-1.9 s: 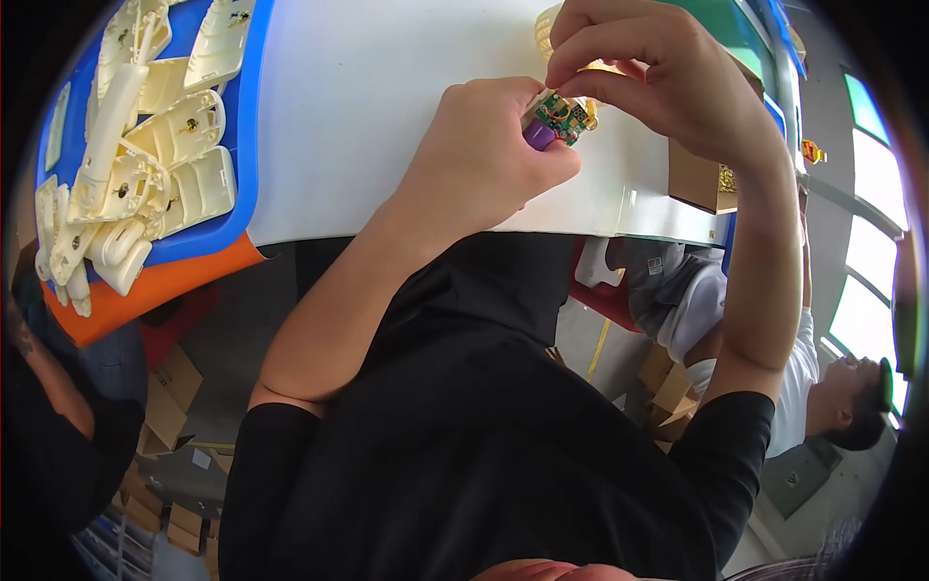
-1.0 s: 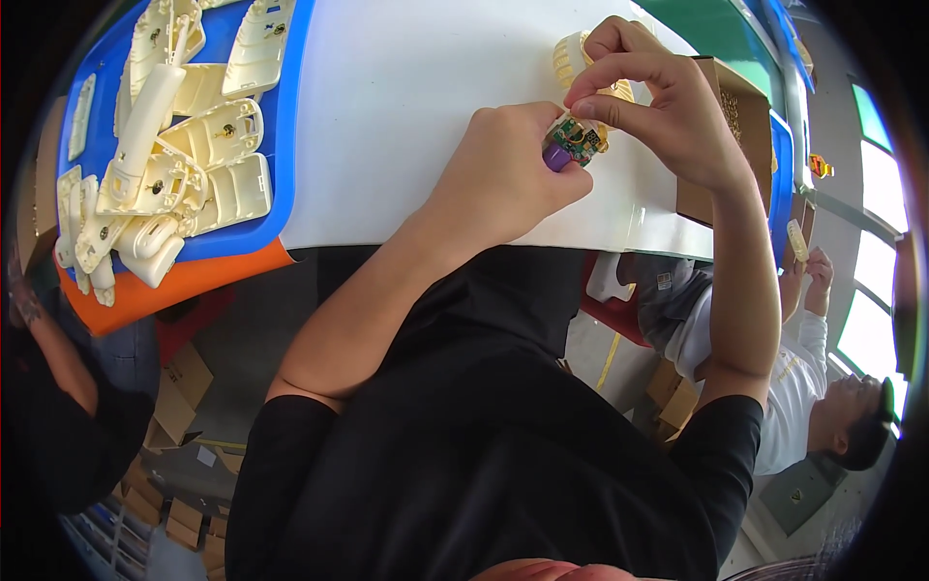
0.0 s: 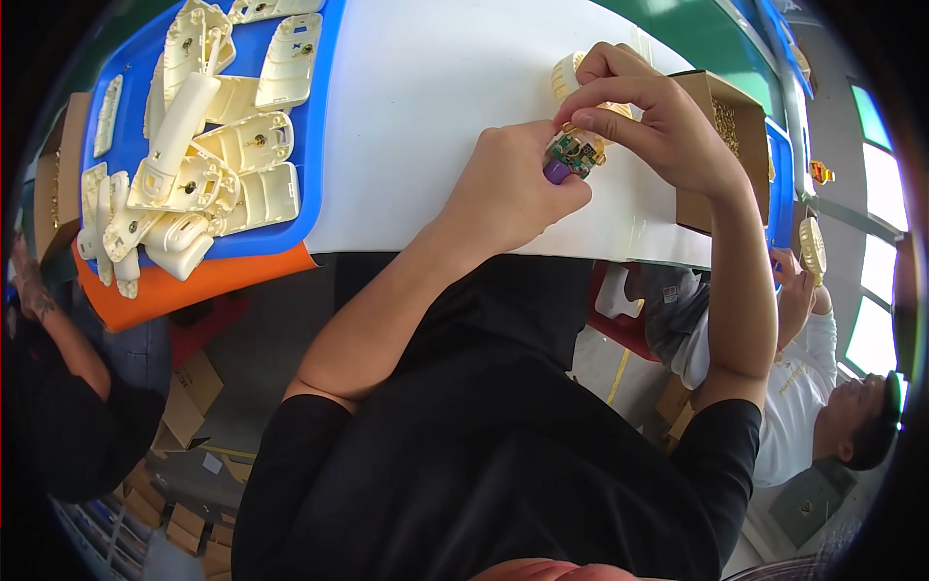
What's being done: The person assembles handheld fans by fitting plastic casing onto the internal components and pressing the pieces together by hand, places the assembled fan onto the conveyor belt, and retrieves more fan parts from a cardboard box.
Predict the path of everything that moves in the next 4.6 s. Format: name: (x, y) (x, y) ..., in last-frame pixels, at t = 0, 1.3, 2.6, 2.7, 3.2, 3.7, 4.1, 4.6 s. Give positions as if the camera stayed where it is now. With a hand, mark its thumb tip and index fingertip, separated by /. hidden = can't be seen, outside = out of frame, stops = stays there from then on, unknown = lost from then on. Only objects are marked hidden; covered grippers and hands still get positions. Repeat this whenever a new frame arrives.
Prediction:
cream handheld fan with circuit board and purple battery: (575, 142) (567, 120) (523, 78) (514, 82) (510, 90) (518, 87) (521, 84) (526, 78)
cream plastic handle casing: (181, 123) (181, 123) outside (666, 38) (610, 162) (581, 142) (562, 134) (559, 128)
left hand: (574, 183)/(568, 165) (580, 165)/(568, 158) (560, 124)/(549, 111) (551, 119)/(545, 107) (542, 113)/(538, 101) (535, 110)/(538, 95) (514, 94)/(559, 78) (504, 77)/(585, 82)
right hand: (577, 133)/(575, 117) (538, 59)/(516, 33) outside (658, 50)/outside (606, 183)/(591, 144) (550, 171)/(580, 133) (533, 171)/(577, 132) (540, 160)/(579, 127)

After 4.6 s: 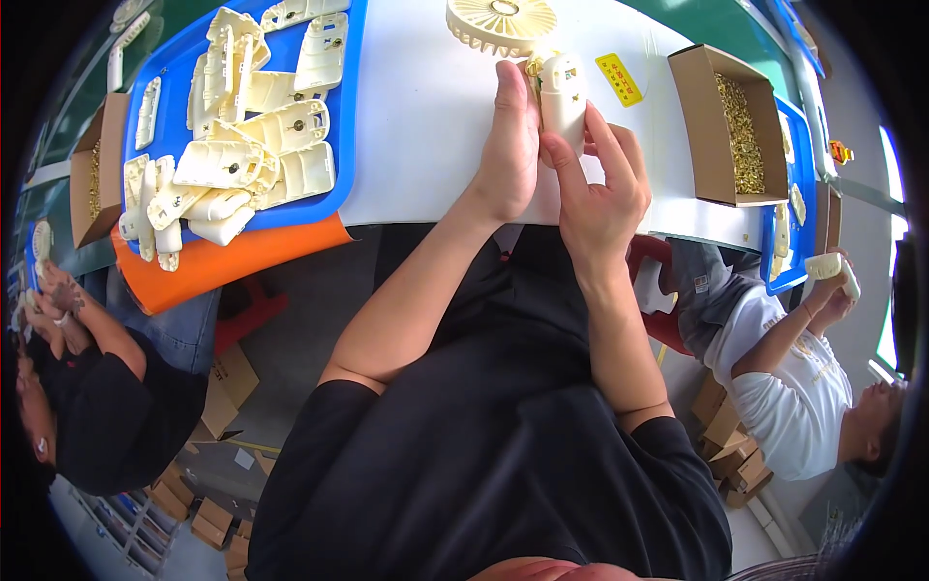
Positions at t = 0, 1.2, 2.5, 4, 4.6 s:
cream handheld fan with circuit board and purple battery: (528, 61) (512, 62) (561, 119) (634, 139) (624, 115)
cream plastic handle casing: (562, 102) (538, 114) (562, 177) (627, 195) (617, 166)
left hand: (503, 57)/(583, 61) (508, 72)/(540, 67) (514, 73)/(571, 115) (614, 117)/(631, 149) (595, 96)/(616, 127)
right hand: (552, 136)/(584, 103) (549, 147)/(559, 122) (598, 115)/(555, 125) (708, 130)/(626, 137) (676, 100)/(619, 109)

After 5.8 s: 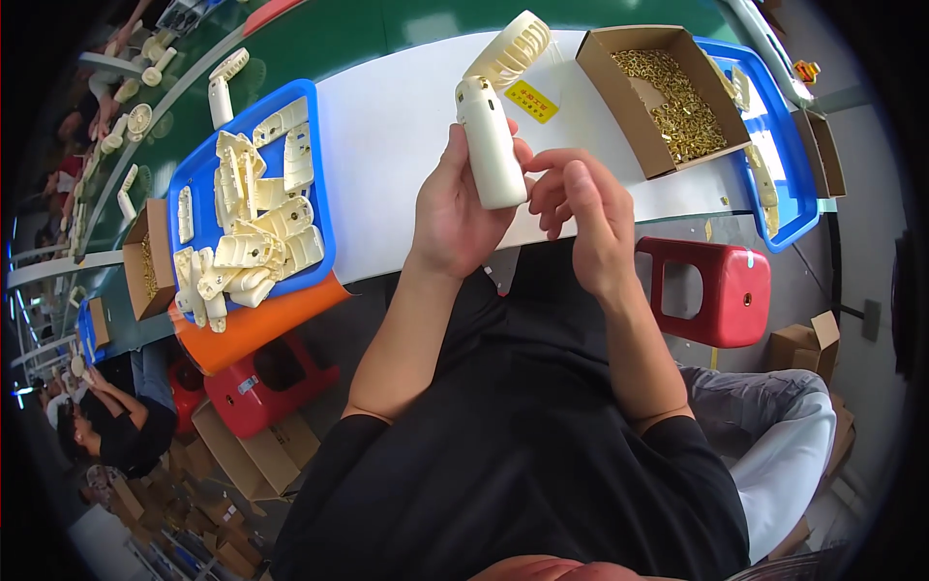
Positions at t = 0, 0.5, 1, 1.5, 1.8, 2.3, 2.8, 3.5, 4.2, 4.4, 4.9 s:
cream handheld fan with circuit board and purple battery: (483, 105) (485, 85) (538, 62) outside outside outside outside stops
cream plastic handle casing: (493, 148) (515, 132) (561, 120) (606, 9) outside outside outside hidden hidden hidden hidden
left hand: (442, 123)/(505, 123) (484, 124)/(523, 112) (525, 96)/(546, 94) (545, 10)/(560, 17) (536, 55)/(554, 69) (548, 90)/(552, 89) (555, 94)/(557, 97) (264, 360)/(265, 357) outside outside (246, 178)/(229, 197)
right hand: (573, 160)/(536, 155) (527, 173)/(528, 181) (549, 171)/(538, 165) (582, 44)/(609, 15) outside outside (608, 1)/outside (528, 176)/(538, 180) (511, 180)/(521, 186) (510, 179)/(520, 181) (516, 179)/(529, 182)

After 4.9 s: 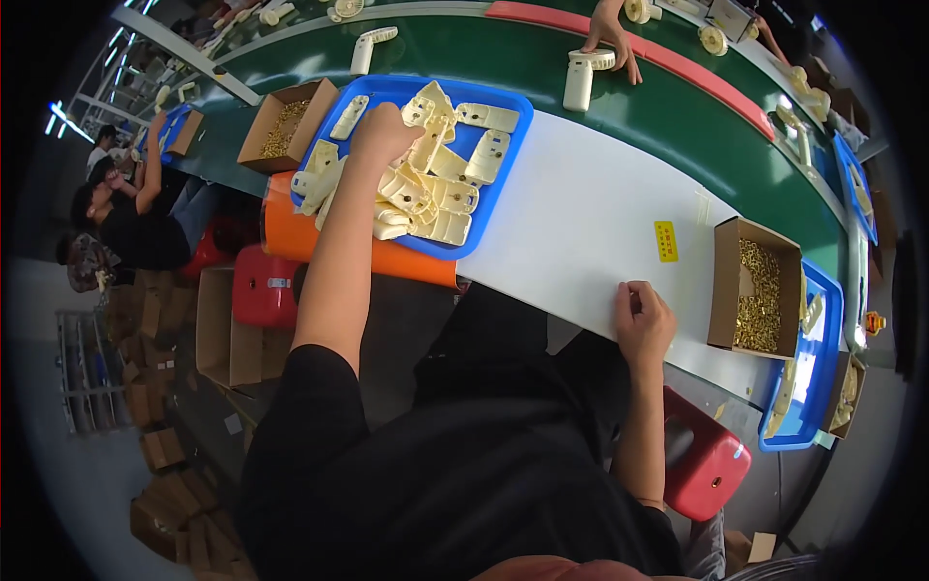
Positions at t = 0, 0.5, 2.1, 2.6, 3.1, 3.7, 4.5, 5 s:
cream plastic handle casing: (411, 134) (587, 177) (598, 260) (616, 260) (610, 235) (581, 207) (608, 247) (608, 247)
cream handheld fan with exposed purple battery: hidden hidden hidden hidden hidden (537, 552) (656, 428) (629, 359)
left hand: (428, 135)/(400, 137) (581, 195)/(567, 159) (583, 243)/(592, 240) (604, 274)/(609, 238) (599, 253)/(605, 213) (587, 213)/(587, 184) (635, 432)/(668, 391) (632, 365)/(639, 348)
right hand: (624, 287)/(630, 294) (632, 275)/(632, 280) (610, 300)/(623, 271) (566, 523)/(569, 525) (513, 532)/(506, 541) (540, 554)/(542, 555) (697, 430)/(673, 415) (677, 449)/(651, 438)

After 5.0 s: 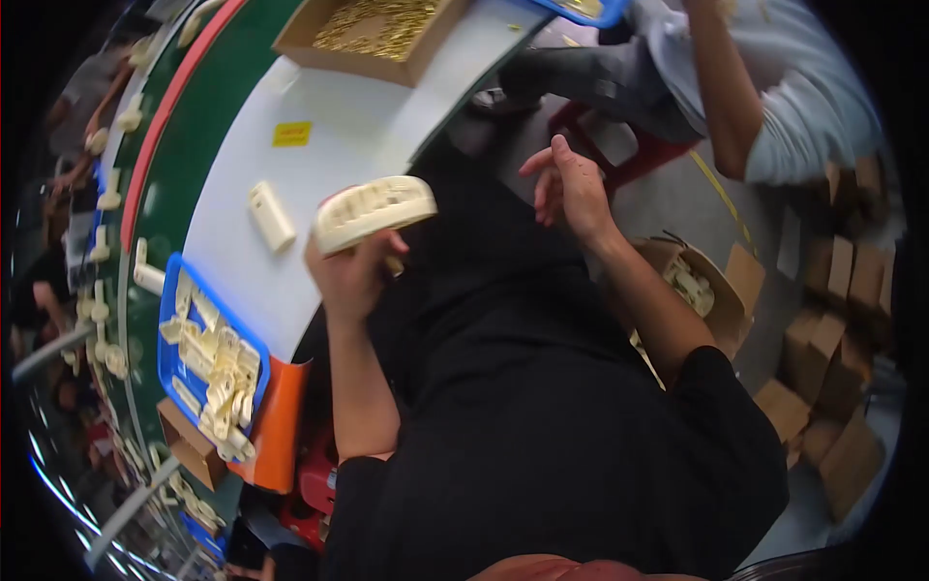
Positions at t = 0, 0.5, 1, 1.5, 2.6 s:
cream handheld fan with exposed purple battery: (373, 218) (261, 218) (272, 217) (275, 216) (270, 247)
bunch of partly assembled cream fans: hidden (638, 319) (628, 340) (669, 366) (208, 156)
left hand: (375, 220)/(371, 199) (229, 193)/(267, 203) (245, 191)/(275, 195) (249, 192)/(278, 194) (223, 253)/(267, 204)
right hand: (565, 145)/(545, 174) (612, 321)/(639, 324) (604, 339)/(614, 336) (664, 370)/(666, 349) (217, 136)/(187, 162)

